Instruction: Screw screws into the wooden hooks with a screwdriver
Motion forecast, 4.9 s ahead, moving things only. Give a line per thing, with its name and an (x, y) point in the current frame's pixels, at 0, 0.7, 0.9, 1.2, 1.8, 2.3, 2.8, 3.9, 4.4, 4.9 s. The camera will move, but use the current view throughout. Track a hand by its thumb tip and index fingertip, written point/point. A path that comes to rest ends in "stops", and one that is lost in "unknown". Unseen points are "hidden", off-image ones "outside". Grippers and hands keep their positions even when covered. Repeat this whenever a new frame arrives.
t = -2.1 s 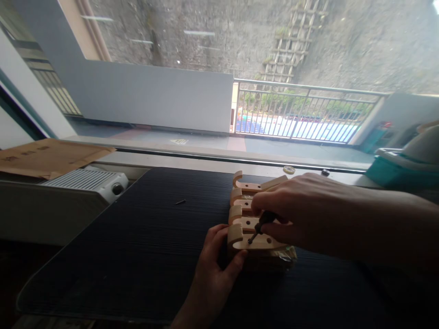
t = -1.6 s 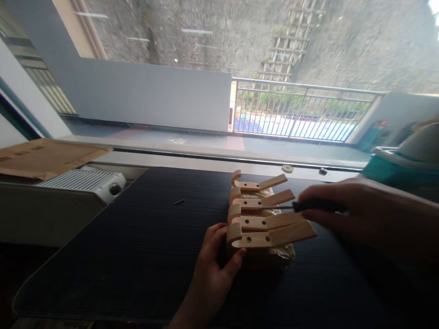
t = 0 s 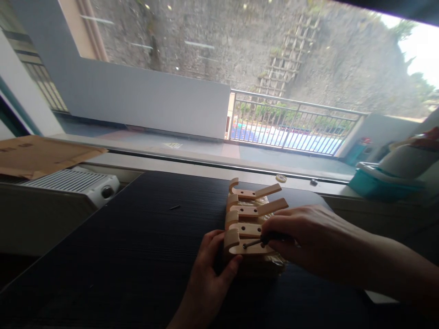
black-handled screwdriver: (266, 239) (259, 232) (254, 232) (249, 238) (250, 234) (256, 229) (254, 229) (254, 230) (257, 230) (253, 230)
right hand: (277, 242)/(275, 251) (263, 229)/(269, 234) (262, 233)/(264, 238) (254, 233)/(258, 240) (268, 229)/(264, 240) (263, 231)/(261, 235) (259, 228)/(258, 230) (261, 232)/(261, 235) (256, 224)/(266, 230) (266, 228)/(264, 234)

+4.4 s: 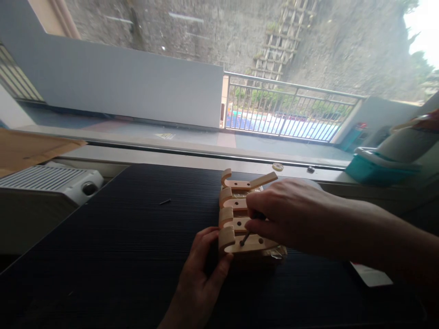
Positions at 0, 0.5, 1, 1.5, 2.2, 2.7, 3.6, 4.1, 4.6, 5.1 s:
black-handled screwdriver: (251, 227) (247, 228) (261, 222) (261, 225) (255, 228) (254, 219) (248, 227) (245, 225) (247, 226) (252, 223)
right hand: (250, 221)/(261, 226) (261, 225)/(259, 231) (262, 219)/(269, 222) (266, 216)/(267, 219) (256, 218)/(265, 228) (251, 219)/(260, 229) (254, 223)/(257, 231) (242, 206)/(248, 213) (262, 223)/(256, 231) (251, 220)/(256, 223)

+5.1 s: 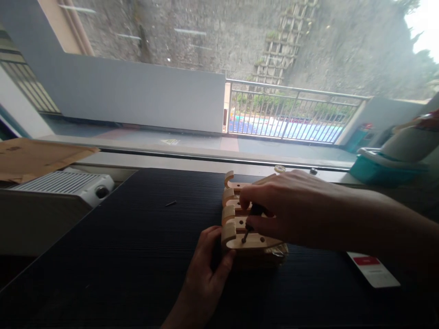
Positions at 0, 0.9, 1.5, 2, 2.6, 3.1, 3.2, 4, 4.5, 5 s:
black-handled screwdriver: (252, 219) (253, 218) (248, 219) (245, 230) (249, 224) (249, 225) (250, 225) (252, 220) (284, 211) (272, 216)
right hand: (251, 217)/(256, 220) (257, 210)/(264, 218) (244, 199)/(253, 207) (245, 220)/(255, 227) (248, 211)/(259, 217) (246, 212)/(254, 218) (246, 207)/(255, 214) (250, 209)/(261, 215) (293, 203)/(297, 204) (279, 212)/(283, 210)

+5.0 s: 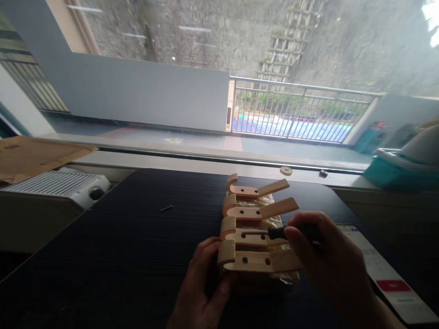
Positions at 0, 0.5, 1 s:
black-handled screwdriver: (281, 233) (274, 243) (269, 246)
right hand: (291, 229)/(295, 227) (278, 232)/(281, 235) (271, 231)/(276, 239)

